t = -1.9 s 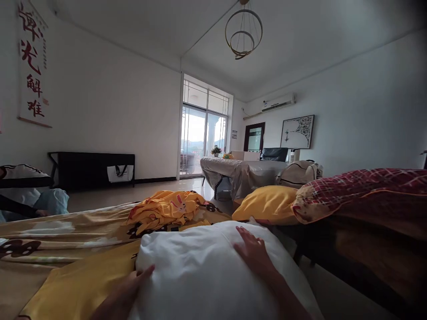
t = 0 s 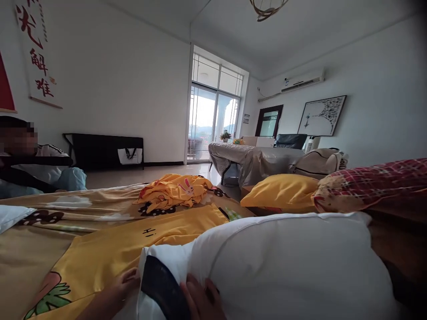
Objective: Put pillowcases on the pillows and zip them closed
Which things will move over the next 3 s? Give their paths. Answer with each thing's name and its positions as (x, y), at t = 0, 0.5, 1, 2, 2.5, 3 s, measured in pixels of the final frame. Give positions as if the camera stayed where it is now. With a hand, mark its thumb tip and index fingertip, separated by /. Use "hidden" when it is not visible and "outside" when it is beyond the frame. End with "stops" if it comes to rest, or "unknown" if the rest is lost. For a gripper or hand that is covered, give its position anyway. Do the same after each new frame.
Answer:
yellow cartoon-print pillowcase: (123, 258) (123, 258) (123, 258) (123, 258) (121, 276) (98, 265)
white pillow with navy stripe: (267, 271) (252, 271) (247, 265) (251, 258) (228, 237) (216, 239)
left hand: (148, 272)/(150, 276) (153, 290)/(153, 275) unknown

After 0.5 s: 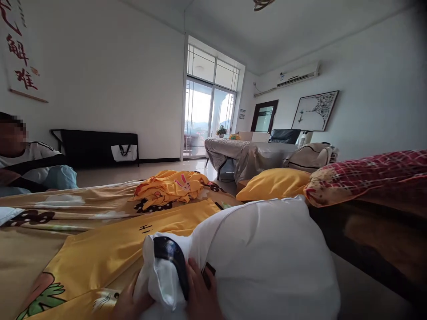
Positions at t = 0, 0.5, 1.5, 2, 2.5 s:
yellow cartoon-print pillowcase: (117, 262) (117, 262) (117, 262) (117, 274) (92, 265)
white pillow with navy stripe: (247, 262) (243, 257) (246, 250) (224, 231) (212, 233)
right hand: (188, 285)/(184, 264) (206, 266)/(196, 235) (210, 230)/(208, 231) (188, 205)/(188, 207) (177, 233)/(167, 217)

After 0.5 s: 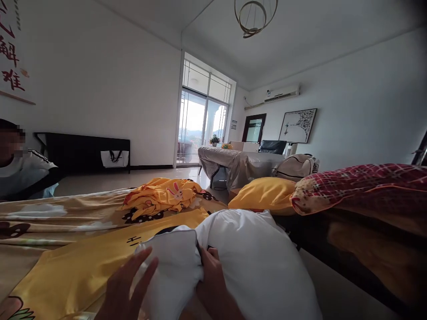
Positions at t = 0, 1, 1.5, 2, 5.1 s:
yellow cartoon-print pillowcase: (93, 271) (93, 271) (100, 292) (72, 282) (80, 276)
white pillow with navy stripe: (234, 267) (237, 259) (215, 240) (204, 243) (204, 246)
right hand: (197, 278)/(188, 245) (201, 239)/(200, 240) (180, 214)/(180, 216) (168, 243)/(158, 227) (132, 316)/(117, 314)

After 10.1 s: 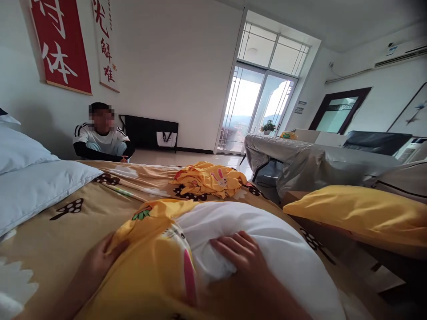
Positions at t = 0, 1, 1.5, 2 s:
yellow cartoon-print pillowcase: (147, 262) (124, 266) (127, 266) (145, 279)
white pillow with navy stripe: (257, 253) (232, 251) (233, 254) hidden
left hand: (124, 236)/(122, 237) (178, 313)/(169, 312) (192, 263)/(178, 274) (145, 247)/(147, 242)
right hand: (212, 264)/(203, 257) (187, 250)/(173, 254) (191, 286)/(191, 281) unknown

